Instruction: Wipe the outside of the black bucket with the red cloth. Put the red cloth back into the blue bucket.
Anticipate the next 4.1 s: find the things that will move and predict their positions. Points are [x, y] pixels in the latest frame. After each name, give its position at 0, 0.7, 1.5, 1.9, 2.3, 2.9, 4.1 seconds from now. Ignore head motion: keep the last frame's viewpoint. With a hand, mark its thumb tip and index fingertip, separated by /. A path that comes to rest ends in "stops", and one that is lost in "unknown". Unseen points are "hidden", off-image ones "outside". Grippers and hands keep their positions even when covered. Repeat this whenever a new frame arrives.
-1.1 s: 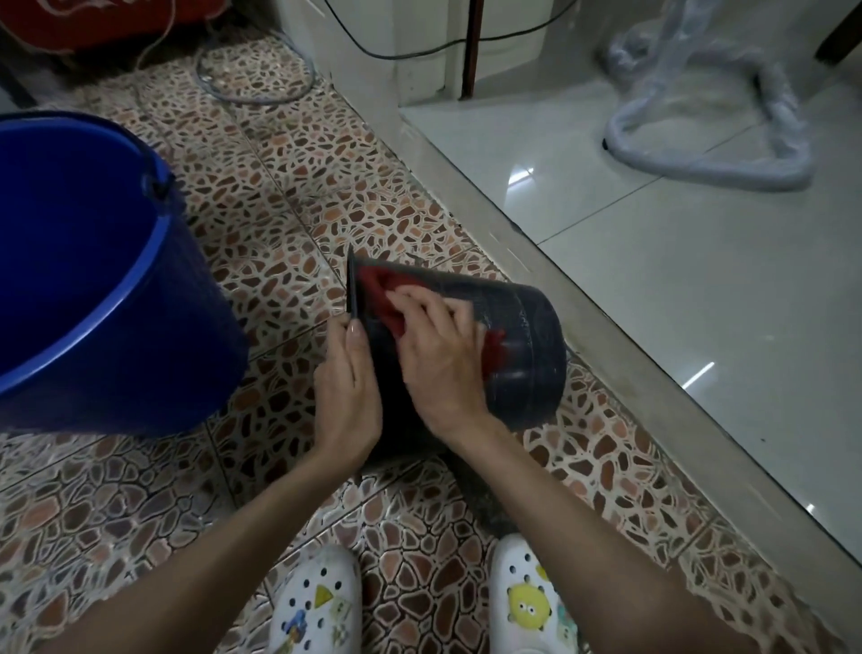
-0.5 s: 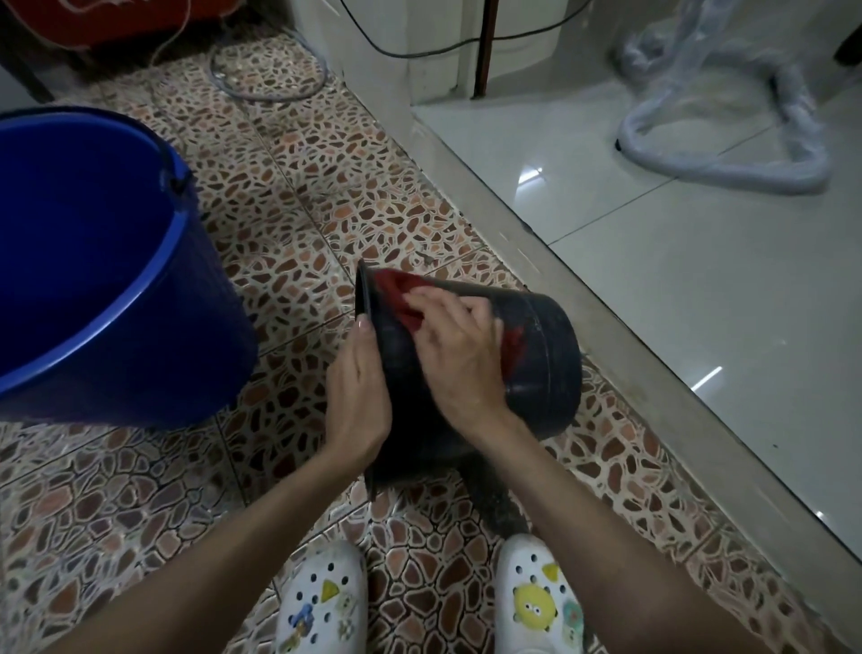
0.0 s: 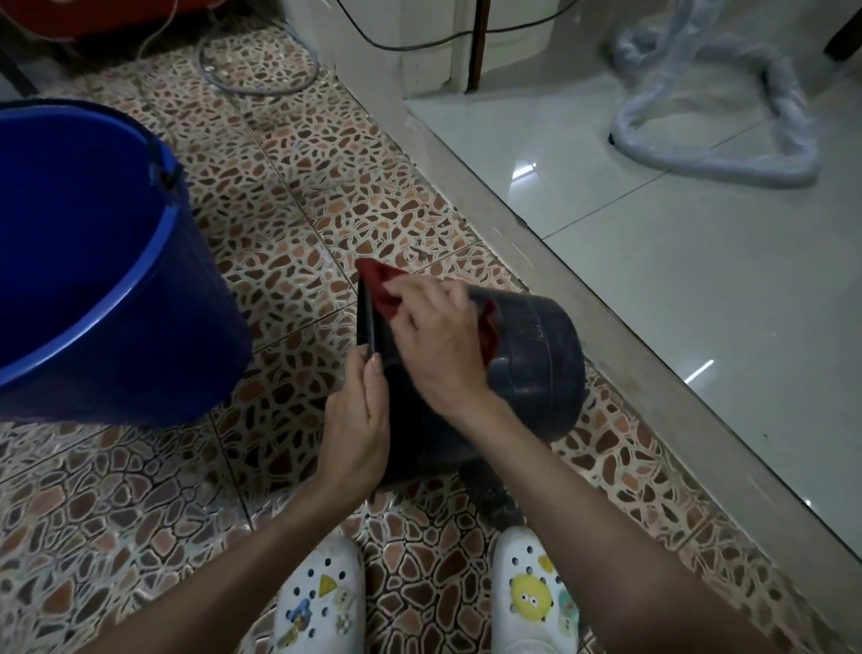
black bucket: [469, 375] [464, 337] [469, 289] stops
red cloth: [393, 294] [565, 303] [535, 306] [525, 319] [486, 269] [102, 268] outside
left hand: [376, 357]/[393, 376] [415, 281]/[411, 267] [418, 356]/[440, 345] [431, 360]/[444, 326] [441, 223]/[447, 235] outside outside
right hand: [395, 306]/[382, 287] [578, 281]/[566, 272] [551, 321]/[539, 298] [543, 331]/[528, 309] [492, 285]/[494, 189] [97, 253]/[126, 230] [12, 416]/outside

